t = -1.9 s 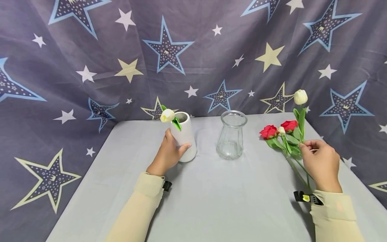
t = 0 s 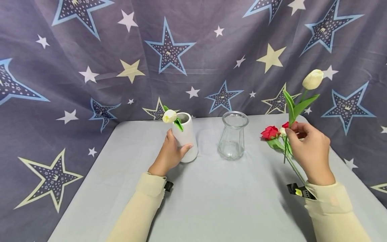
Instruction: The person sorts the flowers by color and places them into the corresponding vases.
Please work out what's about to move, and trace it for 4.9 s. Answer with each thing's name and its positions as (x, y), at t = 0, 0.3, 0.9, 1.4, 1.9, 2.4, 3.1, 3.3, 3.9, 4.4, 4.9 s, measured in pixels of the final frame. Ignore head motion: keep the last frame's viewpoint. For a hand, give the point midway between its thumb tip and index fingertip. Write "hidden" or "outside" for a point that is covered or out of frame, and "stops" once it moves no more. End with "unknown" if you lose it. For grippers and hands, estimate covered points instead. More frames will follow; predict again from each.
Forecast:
white tulip with green leaves: (295, 112) (291, 112) (286, 110) (283, 109) (276, 105) (270, 101) (260, 94) (259, 92) (256, 89) (242, 88) (236, 87)
right hand: (283, 128) (278, 128) (272, 126) (265, 123) (255, 119) (247, 116) (235, 108) (233, 106) (227, 100) (213, 97) (207, 98)

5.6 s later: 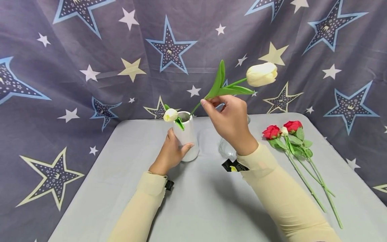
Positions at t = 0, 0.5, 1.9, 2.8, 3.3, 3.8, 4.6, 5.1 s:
white tulip with green leaves: (224, 91) (217, 95) (203, 107) (192, 113) (187, 115) stops
right hand: (199, 102) (193, 107) (184, 117) (184, 123) (183, 125) (182, 123) (182, 127) (182, 129)

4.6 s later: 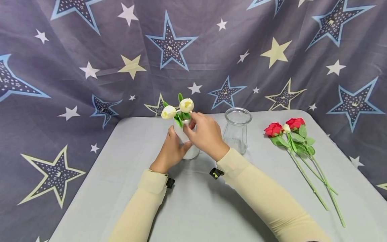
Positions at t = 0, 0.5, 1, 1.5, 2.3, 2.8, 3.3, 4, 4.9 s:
right hand: (182, 125) (183, 127) (189, 134) (194, 141) (208, 156) (223, 158) (248, 151) (290, 152) (299, 158)

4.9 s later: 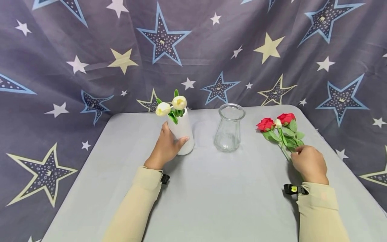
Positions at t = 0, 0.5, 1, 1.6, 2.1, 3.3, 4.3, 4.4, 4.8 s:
white tulip with green leaves: (282, 136) (282, 136) (282, 137) (283, 137) (283, 137) (284, 125) (302, 118) stops
right hand: (289, 152) (290, 154) (289, 160) (290, 158) (292, 157) (288, 145) (286, 138) (286, 138) (282, 136)

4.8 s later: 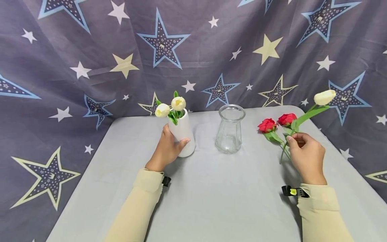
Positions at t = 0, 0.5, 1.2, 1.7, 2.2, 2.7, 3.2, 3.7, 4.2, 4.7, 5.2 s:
white tulip with green leaves: (304, 118) (307, 118) (303, 114) (294, 103) (289, 97) (285, 92) (278, 87) (270, 80) (261, 78) (250, 74) (240, 73)
right hand: (284, 136) (282, 134) (273, 128) (262, 119) (255, 113) (250, 110) (242, 104) (233, 98) (224, 95) (215, 91) (206, 92)

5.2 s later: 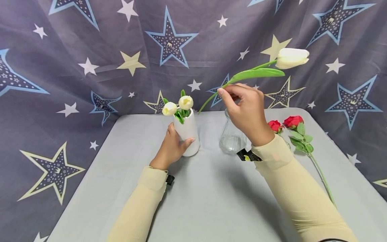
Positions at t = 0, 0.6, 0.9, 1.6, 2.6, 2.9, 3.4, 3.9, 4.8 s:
white tulip with green leaves: (250, 73) (237, 74) (235, 75) (224, 87) (210, 94) (209, 98) (206, 103) (207, 103) (200, 106)
right hand: (214, 92) (204, 92) (202, 93) (195, 102) (187, 112) stops

